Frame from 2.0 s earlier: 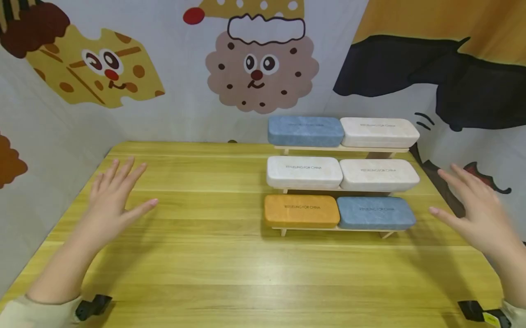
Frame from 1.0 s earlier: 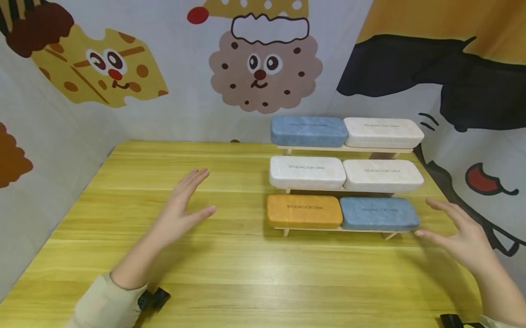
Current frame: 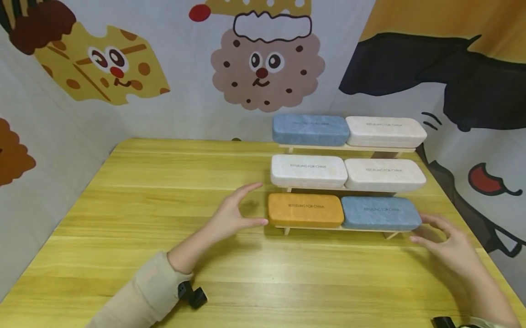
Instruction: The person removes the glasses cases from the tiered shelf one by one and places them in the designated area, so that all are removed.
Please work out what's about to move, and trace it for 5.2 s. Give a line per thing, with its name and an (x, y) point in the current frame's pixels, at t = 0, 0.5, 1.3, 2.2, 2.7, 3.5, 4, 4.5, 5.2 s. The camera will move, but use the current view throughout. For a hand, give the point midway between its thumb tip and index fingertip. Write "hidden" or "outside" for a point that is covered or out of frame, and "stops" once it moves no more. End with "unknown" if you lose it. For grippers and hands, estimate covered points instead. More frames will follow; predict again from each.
orange glasses case: (306, 210) (306, 210) (306, 210) (305, 210) (302, 211) (287, 207) (271, 196) (251, 181) (215, 158)
left hand: (266, 202) (275, 206) (281, 207) (283, 208) (280, 210) (261, 206) (243, 198) (223, 183) (188, 163)
right hand: (419, 225) (413, 226) (411, 226) stops

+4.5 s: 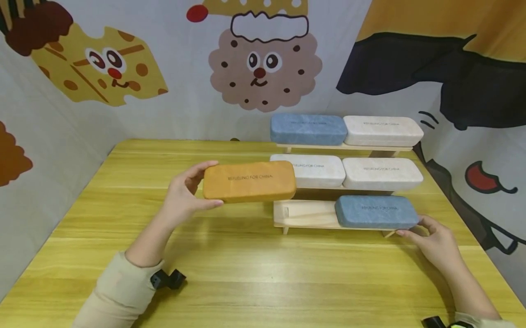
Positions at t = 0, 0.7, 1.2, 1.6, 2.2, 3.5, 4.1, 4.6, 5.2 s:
orange glasses case: (250, 181) (214, 159) (208, 155) (210, 157) (222, 157) (231, 167) stops
left hand: (222, 183) (186, 164) (183, 159) (188, 159) (201, 157) (213, 164) (215, 167) (215, 166) (211, 159)

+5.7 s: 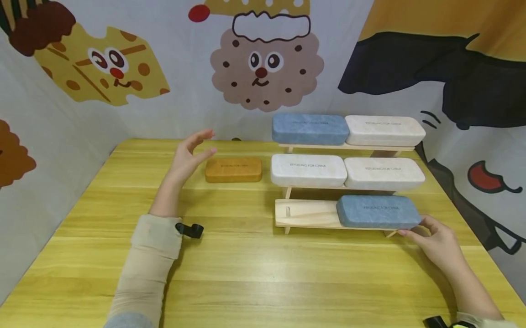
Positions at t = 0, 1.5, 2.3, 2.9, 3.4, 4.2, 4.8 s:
left hand: (215, 139) (322, 202) (351, 213) (359, 211) (364, 212) (363, 210) (359, 212)

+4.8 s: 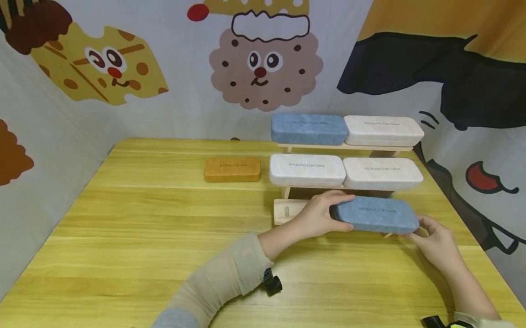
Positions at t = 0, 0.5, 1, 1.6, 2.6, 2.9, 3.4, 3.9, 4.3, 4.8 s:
blue glasses case: (376, 214) (371, 215) (359, 213) (336, 208) (279, 192) (258, 187) (226, 181) (212, 174) (212, 176) (222, 181)
left hand: (357, 212) (348, 213) (333, 211) (308, 208) (247, 195) (226, 191) (195, 185) (187, 177) (188, 178) (200, 183)

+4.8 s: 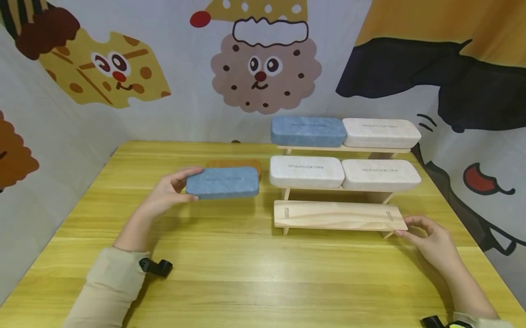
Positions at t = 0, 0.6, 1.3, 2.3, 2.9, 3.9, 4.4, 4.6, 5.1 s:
blue glasses case: (223, 182) (227, 188) (229, 193) stops
left hand: (201, 184) (207, 188) (212, 193) (213, 194) (213, 195) (212, 183) (237, 176) (247, 174) (267, 171)

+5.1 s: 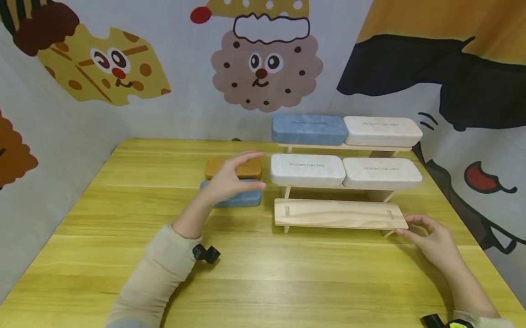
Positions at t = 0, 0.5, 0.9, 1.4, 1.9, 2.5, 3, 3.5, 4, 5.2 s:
white glasses case: (308, 169) (308, 169) (308, 169) (308, 170) (308, 170) (307, 170) (306, 171) (298, 172) (281, 177) (236, 196)
left hand: (267, 170) (282, 165) (291, 165) (293, 168) (294, 168) (293, 168) (291, 168) (281, 169) (263, 175) (219, 195)

